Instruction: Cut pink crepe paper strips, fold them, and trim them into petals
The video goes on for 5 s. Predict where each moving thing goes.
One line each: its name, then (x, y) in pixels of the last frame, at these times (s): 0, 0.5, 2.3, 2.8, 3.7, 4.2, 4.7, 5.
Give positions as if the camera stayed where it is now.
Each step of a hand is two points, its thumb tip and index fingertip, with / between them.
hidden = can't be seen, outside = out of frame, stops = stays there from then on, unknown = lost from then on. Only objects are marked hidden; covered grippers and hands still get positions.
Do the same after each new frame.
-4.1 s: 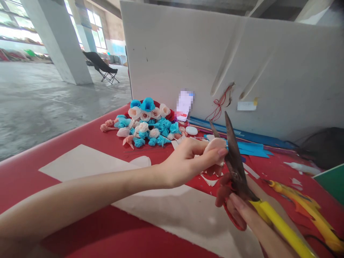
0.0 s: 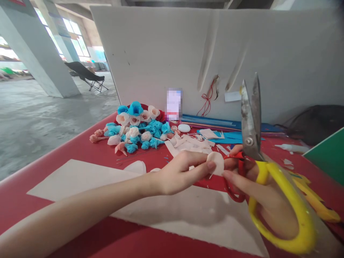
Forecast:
large scissors with red and yellow handles: (253, 152) (243, 156) hidden hidden (194, 186) (193, 187) (199, 180) (212, 167)
folded pink crepe paper petal piece: (216, 163) (212, 167) (167, 150) (173, 157) (173, 156) (172, 157) (171, 156) (180, 172)
left hand: (216, 164)/(203, 181) (215, 174)/(203, 191) (168, 152)/(162, 163) (174, 158)/(168, 173) (176, 159)/(172, 176) (175, 160)/(170, 176) (174, 160)/(169, 174) (180, 174)/(178, 190)
right hand: (224, 168)/(227, 154) (216, 174)/(223, 158) unknown

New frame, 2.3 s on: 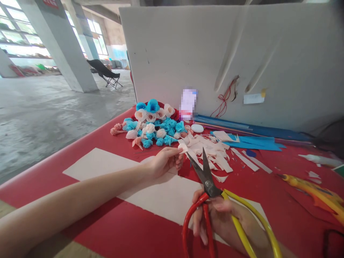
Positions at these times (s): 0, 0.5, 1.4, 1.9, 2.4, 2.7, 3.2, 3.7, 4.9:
large scissors with red and yellow handles: hidden hidden (210, 185) (209, 186) (215, 181) (232, 169) (216, 185) (230, 177) (237, 184)
folded pink crepe paper petal piece: (183, 148) (189, 155) (190, 154) (189, 155) (188, 154) (196, 170) (204, 201) (211, 186) (212, 190)
left hand: (183, 150)/(178, 160) (191, 156)/(184, 170) (194, 157)/(188, 173) (192, 158)/(186, 173) (190, 158)/(185, 171) (198, 172)/(194, 187) (202, 189)/(204, 197) (208, 180)/(203, 210) (217, 192)/(203, 211)

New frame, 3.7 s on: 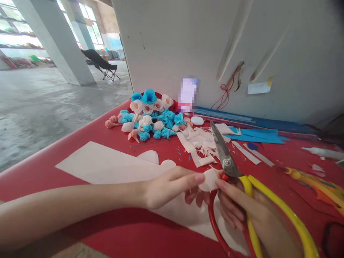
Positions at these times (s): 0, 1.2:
large scissors with red and yellow handles: (231, 171) (238, 178)
left hand: (207, 174)/(201, 206) (216, 187)/(201, 207)
right hand: (215, 180)/(216, 193) (213, 191)/(201, 188)

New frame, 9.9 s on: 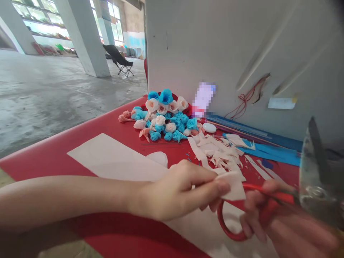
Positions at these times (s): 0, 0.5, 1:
large scissors with red and yellow handles: (317, 197) (300, 204) (297, 202)
folded pink crepe paper petal piece: (231, 186) (246, 239) (243, 231)
left hand: (227, 182)/(209, 211) (227, 229)/(206, 246) (228, 229)/(204, 239)
right hand: (257, 224)/(255, 197) (247, 219)/(255, 204) (248, 217)/(244, 193)

